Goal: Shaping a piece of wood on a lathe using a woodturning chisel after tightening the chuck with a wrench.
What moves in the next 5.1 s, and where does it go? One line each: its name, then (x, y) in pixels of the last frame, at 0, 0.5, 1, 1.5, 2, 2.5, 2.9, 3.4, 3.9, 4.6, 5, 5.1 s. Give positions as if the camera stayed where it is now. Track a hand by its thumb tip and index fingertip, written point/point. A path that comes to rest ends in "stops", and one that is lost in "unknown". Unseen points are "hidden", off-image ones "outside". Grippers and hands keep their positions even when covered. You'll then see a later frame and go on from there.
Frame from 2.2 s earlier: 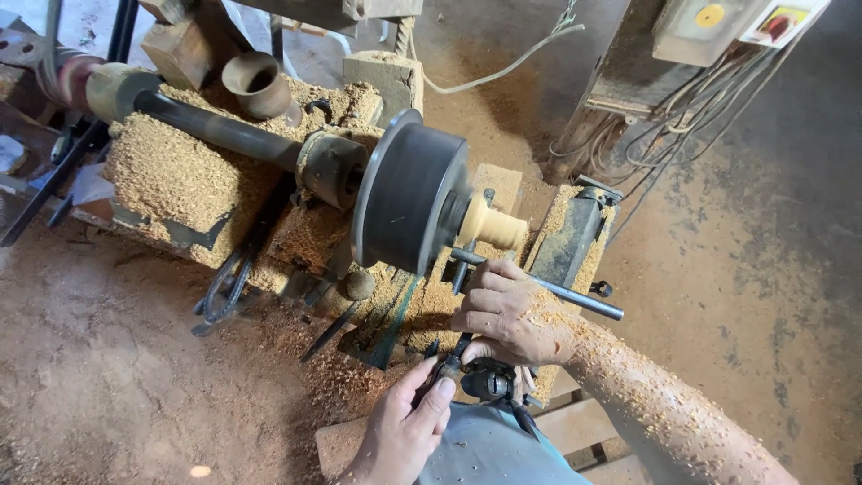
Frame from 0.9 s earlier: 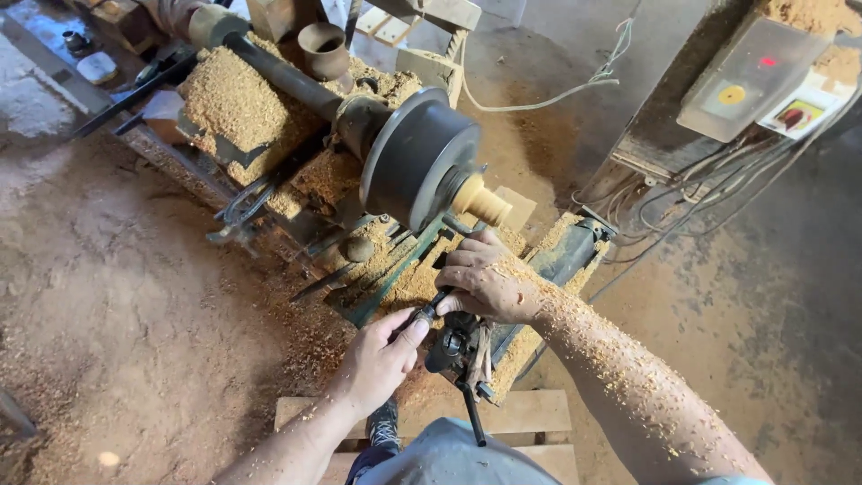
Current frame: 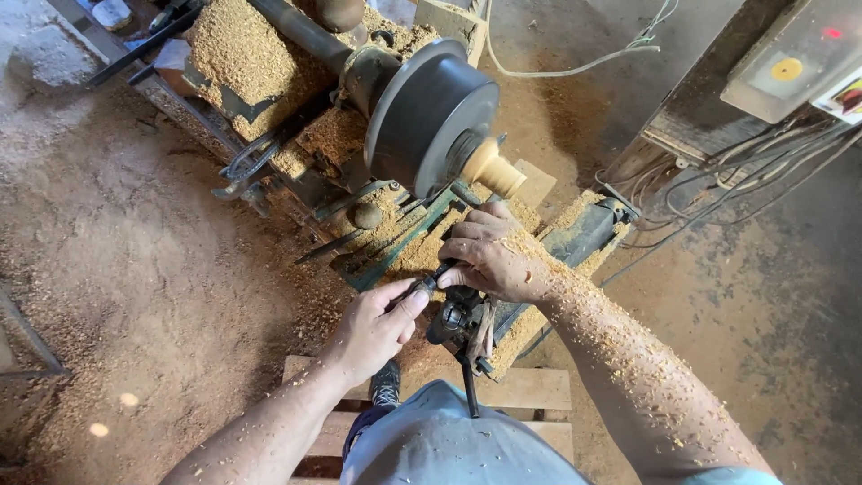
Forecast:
dark-handled woodturning chisel: (435, 276) (437, 274) (443, 276) (464, 303) (518, 312) (511, 298) (504, 291) (500, 286) (499, 284) (498, 281) stops
left hand: (424, 294)/(425, 290) (426, 297)/(429, 292) (430, 300)/(430, 281) (458, 327)/(443, 296) (524, 340)/(507, 303) (520, 334)/(500, 298) (516, 327)/(492, 294) (510, 319)/(489, 285) (510, 315)/(486, 282) stops
right hand: (436, 288)/(442, 259) (437, 287)/(439, 259) (446, 283)/(443, 263) (460, 297)/(466, 287) (473, 297)/(496, 290) (464, 285)/(496, 274) (457, 279)/(487, 269) (451, 272)/(487, 262) (447, 271)/(483, 262) (446, 268)/(482, 258) stops

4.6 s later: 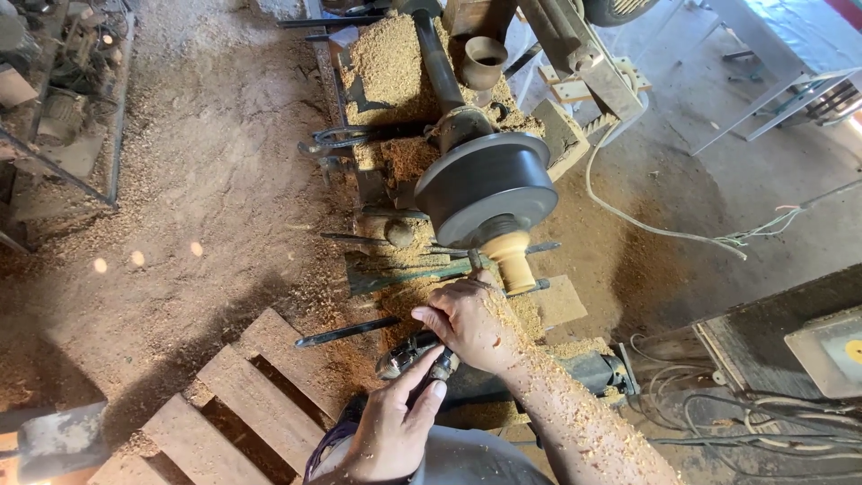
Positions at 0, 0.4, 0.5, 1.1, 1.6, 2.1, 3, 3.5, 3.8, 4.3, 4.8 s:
dark-handled woodturning chisel: (448, 350) (446, 347) (446, 346) (445, 347) (444, 348) (446, 346) (445, 355) (447, 367) (446, 372) (448, 380) (449, 386)
left hand: (439, 384)/(442, 345) (435, 382)/(439, 341) (434, 382)/(439, 342) (436, 378)/(438, 339) (436, 381)/(439, 340) (439, 378)/(439, 336) (438, 388)/(438, 345) (439, 400)/(439, 359) (439, 405)/(440, 363) (440, 414)/(444, 370) (440, 419)/(443, 377)
right hand: (413, 309)/(448, 322) (411, 305)/(442, 317) (410, 304)/(444, 316) (413, 300)/(444, 315) (413, 302)/(440, 313) (413, 299)/(447, 314) (412, 304)/(448, 319) (415, 318)/(445, 329) (416, 323)/(445, 334) (417, 331)/(447, 342) (419, 336)/(449, 347)

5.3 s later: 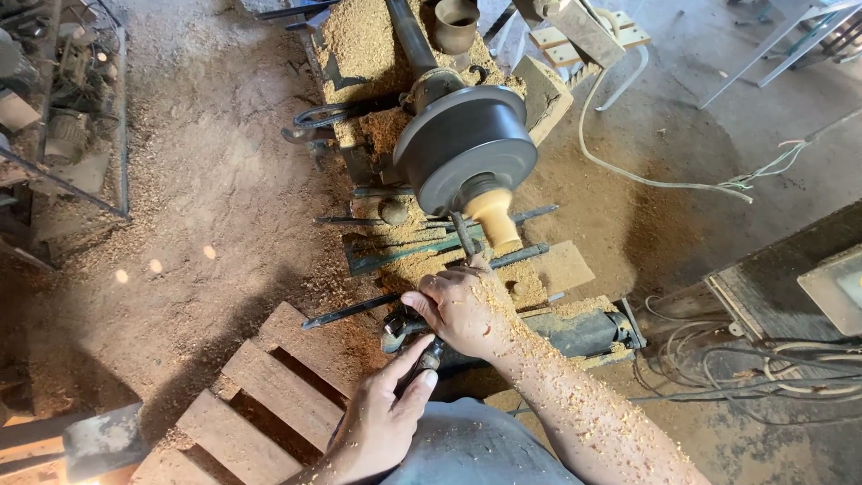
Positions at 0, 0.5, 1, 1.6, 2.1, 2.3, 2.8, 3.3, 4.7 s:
dark-handled woodturning chisel: (436, 344) (438, 341) (439, 339) (439, 332) (439, 328) (439, 326) (439, 319) (437, 313) (434, 337)
left hand: (430, 375)/(434, 337) (433, 373)/(433, 332) (433, 369)/(433, 330) (433, 363)/(433, 324) (431, 357)/(433, 320) (432, 355)/(431, 317) (431, 348)/(431, 311) (430, 340)/(430, 306) (427, 366)/(431, 326)
right hand: (402, 296)/(433, 304) (402, 294)/(434, 304) (402, 291)/(436, 302) (402, 284)/(435, 294) (400, 281)/(433, 291) (399, 278)/(432, 289) (399, 272)/(429, 281) (397, 268)/(431, 276) (399, 286)/(430, 296)

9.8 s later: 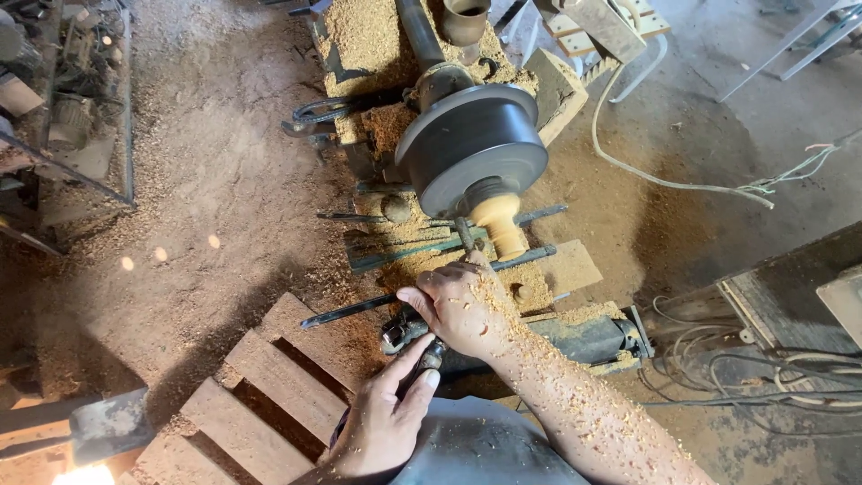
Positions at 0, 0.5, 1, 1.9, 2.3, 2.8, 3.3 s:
dark-handled woodturning chisel: (438, 345) (439, 339) (438, 331) (435, 333) (435, 346) (435, 356) (432, 363)
left hand: (431, 375)/(430, 334) (431, 369)/(431, 330) (432, 360)/(429, 320) (429, 365)/(428, 321) (428, 379)/(429, 337) (426, 390)/(430, 345) (424, 395)/(427, 349)
right hand: (396, 291)/(435, 302) (396, 287)/(431, 296) (396, 277)/(430, 289) (394, 281)/(428, 290) (395, 293)/(429, 303) (397, 302)/(431, 312) (396, 308)/(437, 322)

